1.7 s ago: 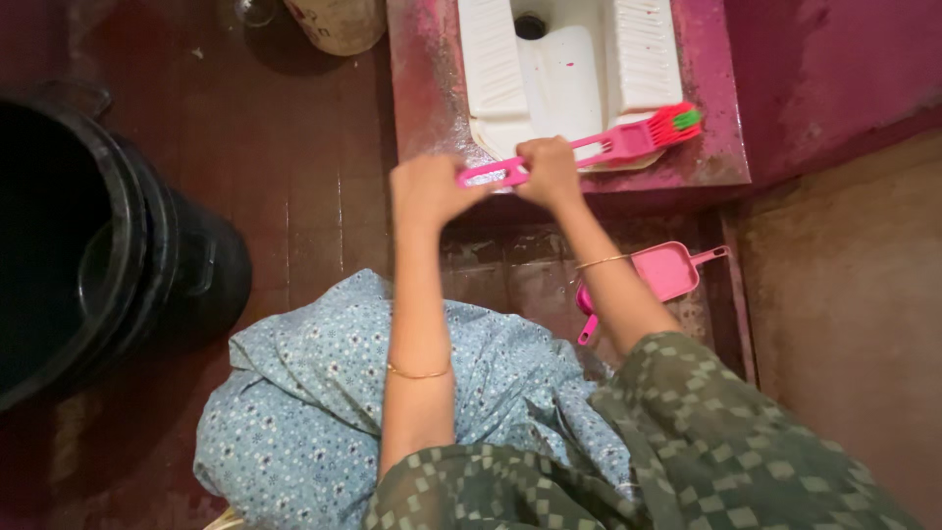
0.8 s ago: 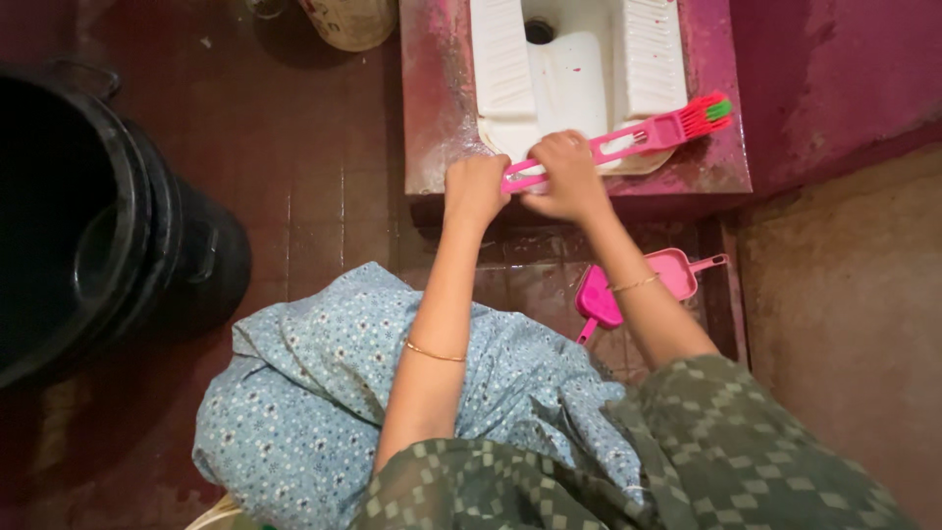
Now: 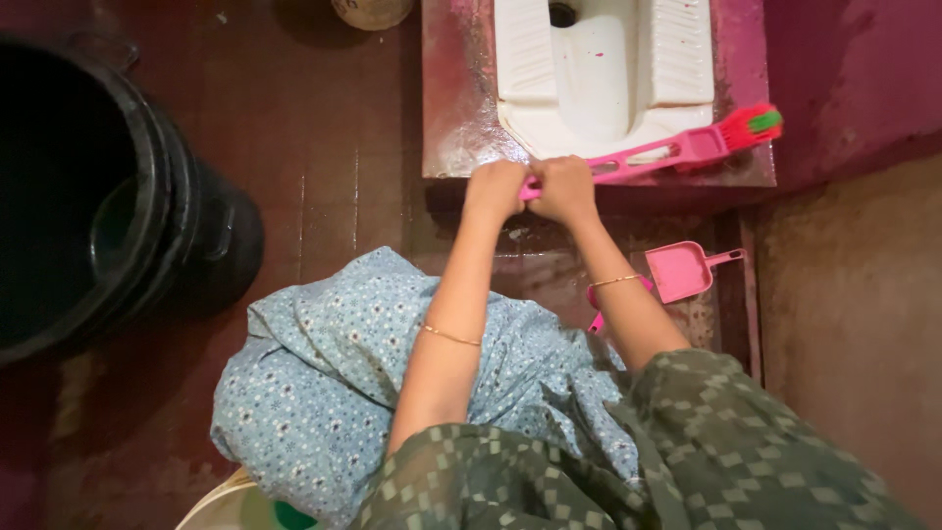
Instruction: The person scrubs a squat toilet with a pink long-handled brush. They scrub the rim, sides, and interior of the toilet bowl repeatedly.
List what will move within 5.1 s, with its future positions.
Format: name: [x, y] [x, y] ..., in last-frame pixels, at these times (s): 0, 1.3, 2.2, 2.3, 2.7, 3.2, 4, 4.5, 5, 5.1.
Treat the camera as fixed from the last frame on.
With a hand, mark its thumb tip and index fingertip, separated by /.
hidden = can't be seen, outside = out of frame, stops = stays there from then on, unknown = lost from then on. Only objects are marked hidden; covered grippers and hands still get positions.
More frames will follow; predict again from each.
pink long-handled toilet brush: [645, 158] [662, 137] [505, 161] [516, 162] [626, 161] [537, 158] [475, 140] [470, 131] [485, 134] [480, 135]
left hand: [520, 201]/[520, 185] [534, 197]/[544, 179] [366, 124]/[353, 142] [385, 120]/[370, 133] [525, 164]/[502, 170] [409, 105]/[398, 117] [346, 118]/[340, 134] [331, 116]/[321, 131] [366, 113]/[356, 126] [352, 113]/[343, 127]
right hand: [527, 196]/[529, 180] [549, 190]/[555, 178] [386, 191]/[398, 177] [400, 187]/[409, 172] [510, 186]/[517, 178] [421, 171]/[434, 161] [375, 171]/[382, 157] [374, 173]/[383, 148] [385, 156]/[395, 148] [378, 166]/[392, 154]

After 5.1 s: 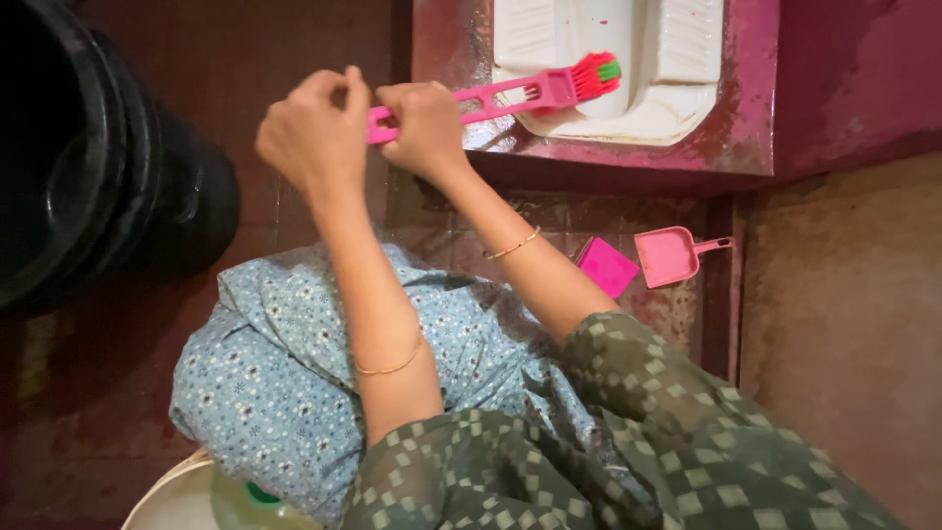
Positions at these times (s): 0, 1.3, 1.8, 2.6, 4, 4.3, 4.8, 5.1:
pink long-handled toilet brush: [489, 100] outside [465, 13] [480, 67] outside outside outside outside
left hand: [352, 70]/[342, 85] [400, 115]/[390, 108] [445, 146]/[425, 136] [491, 215]/[467, 192] [503, 85]/[481, 61] [471, 52]/[444, 30] [488, 57]/[466, 35] [463, 57]/[440, 45]
right hand: [378, 130]/[393, 118] [412, 106]/[411, 92] [424, 122]/[428, 103] [460, 181]/[461, 172] [482, 48]/[487, 22] [443, 13]/outside [461, 24]/[469, 3] [443, 18]/outside

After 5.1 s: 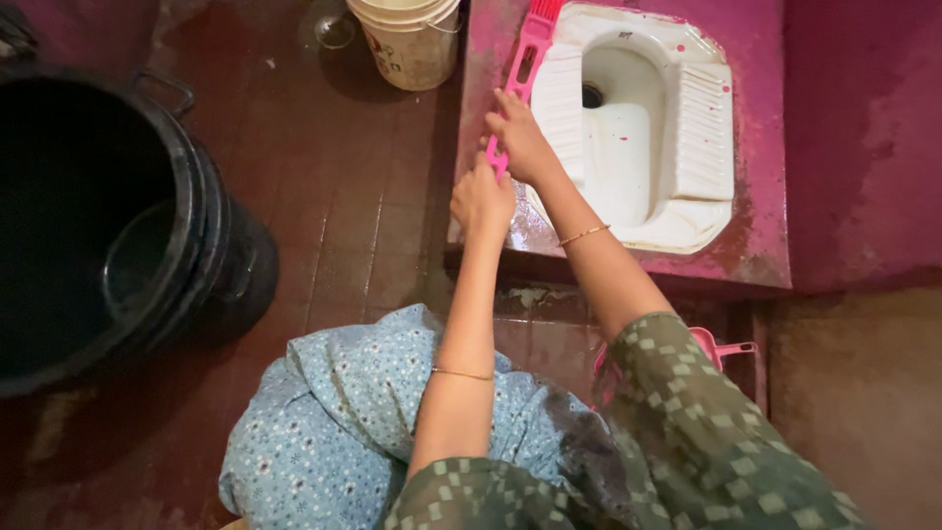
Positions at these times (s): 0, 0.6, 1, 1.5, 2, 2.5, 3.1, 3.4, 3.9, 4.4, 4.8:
pink long-handled toilet brush: [523, 75] [528, 147] [538, 172] [543, 142] [510, 112] [537, 139] [534, 58] [535, 142] [542, 75] [538, 156] [536, 138]
left hand: [506, 175]/[486, 165] [535, 281]/[494, 238] [539, 322]/[510, 279] [535, 274]/[505, 247] [527, 222]/[497, 200] [561, 217]/[547, 187] [569, 161]/[544, 112] [607, 240]/[571, 246] [613, 187]/[580, 154] [625, 277]/[587, 273] [615, 289]/[588, 259]
right hand: [489, 142]/[493, 126] [504, 246]/[509, 221] [518, 276]/[525, 261] [509, 239]/[517, 218] [528, 180]/[529, 150] [557, 240]/[582, 212] [530, 118]/[554, 119] [567, 259]/[571, 250] [551, 164]/[552, 161] [566, 256]/[556, 251] [553, 248]/[552, 229]

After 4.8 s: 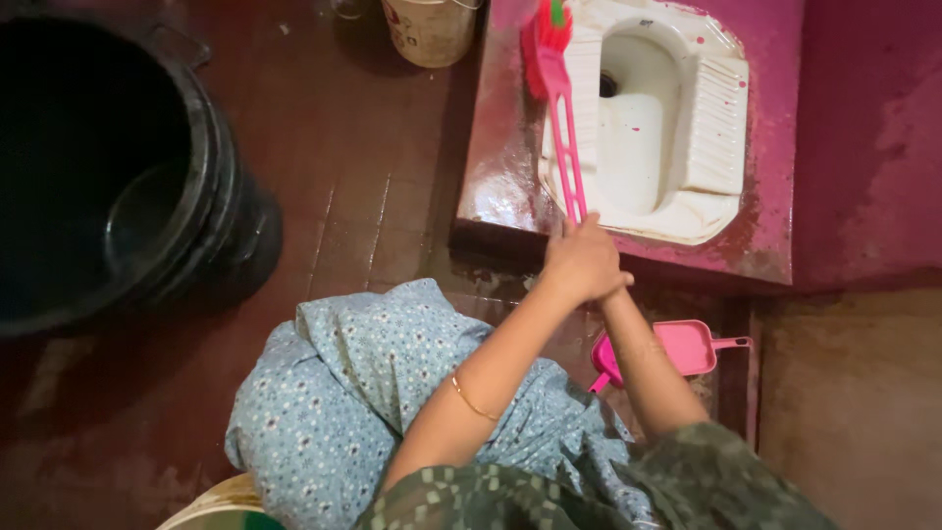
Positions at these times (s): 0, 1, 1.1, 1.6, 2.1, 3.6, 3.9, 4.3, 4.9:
pink long-handled toilet brush: [562, 127] [606, 113] [603, 118] [597, 143] [583, 168] [596, 147] [593, 148] [591, 153] [564, 195]
left hand: [629, 283]/[603, 252] [624, 242]/[607, 196] [628, 245]/[612, 201] [629, 249]/[600, 219] [630, 247]/[597, 224] [625, 241]/[591, 231] [621, 241]/[586, 233] [612, 243]/[592, 241] [572, 262]/[535, 235]
right hand: [567, 239]/[566, 219] [585, 191]/[606, 201] [587, 207]/[610, 212] [592, 242]/[608, 244] [583, 277]/[608, 267] [580, 252]/[587, 257] [577, 252]/[590, 259] [584, 252]/[610, 255] [545, 304]/[559, 295]

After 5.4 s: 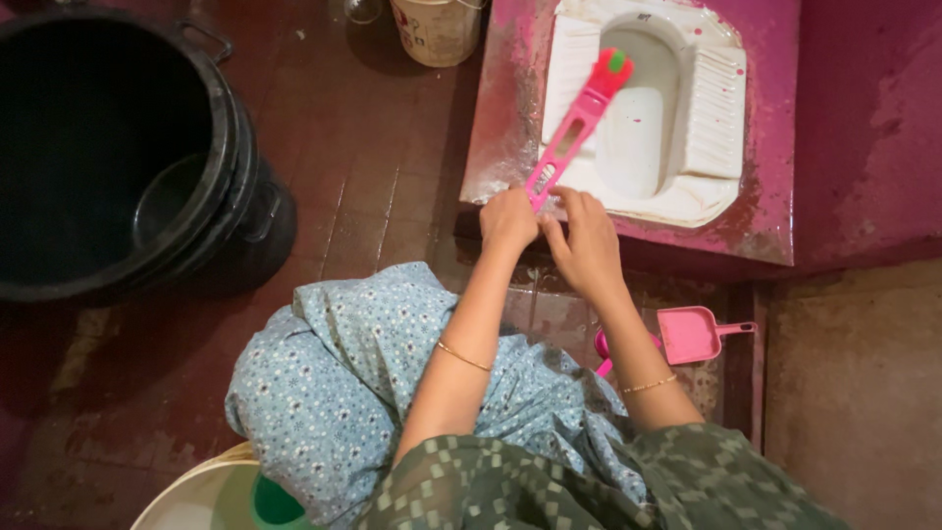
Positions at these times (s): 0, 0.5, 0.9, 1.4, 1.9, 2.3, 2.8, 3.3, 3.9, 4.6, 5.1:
pink long-handled toilet brush: [567, 143] [650, 190] [684, 173] [689, 146] [693, 106] [692, 168] [701, 188] [687, 105] [715, 190] [690, 103] [700, 184]
left hand: [538, 216]/[519, 198] [582, 248]/[578, 232] [584, 236]/[575, 220] [601, 236]/[594, 212] [615, 197]/[602, 172] [628, 274]/[608, 273] [632, 273]/[615, 284] [607, 187]/[603, 182] [649, 276]/[633, 267] [613, 194]/[607, 177] [645, 299]/[628, 286]
right hand: [544, 218]/[555, 192] [571, 204]/[583, 215] [600, 182]/[611, 192] [608, 193]/[612, 198] [630, 140]/[632, 148] [618, 222]/[625, 225] [628, 227]/[634, 234] [607, 151]/[614, 162] [647, 232]/[653, 245] [614, 156]/[621, 167] [638, 246]/[647, 254]

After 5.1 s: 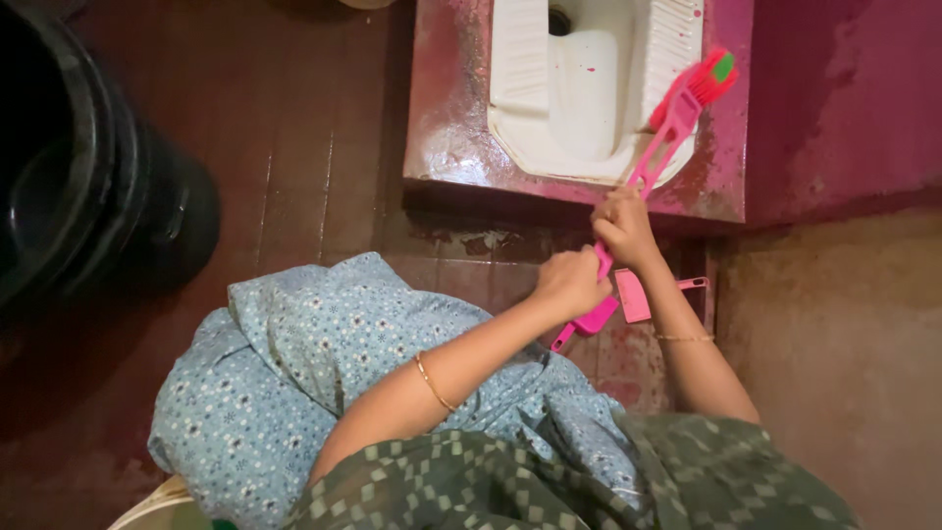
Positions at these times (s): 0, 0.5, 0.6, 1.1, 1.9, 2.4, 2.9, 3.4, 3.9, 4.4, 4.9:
pink long-handled toilet brush: [658, 156] [672, 81] [667, 64] [672, 168] [635, 67] [654, 191] [597, 162] [594, 150] [640, 162] [566, 149] [618, 166]
left hand: [607, 280]/[588, 267] [607, 190]/[599, 157] [596, 161]/[588, 133] [612, 300]/[601, 255] [568, 183]/[555, 157] [535, 299]/[544, 276] [483, 229]/[471, 205] [472, 190]/[471, 169] [515, 218]/[516, 195] [426, 197]/[429, 168] [505, 214]/[512, 193]
right hand: [597, 226]/[606, 232] [607, 137]/[610, 150] [598, 112]/[603, 124] [613, 240]/[624, 241] [566, 123]/[574, 132] [564, 230]/[567, 236] [500, 179]/[509, 189] [490, 154]/[511, 157] [531, 181]/[553, 190] [442, 157]/[464, 168] [516, 175]/[535, 187]

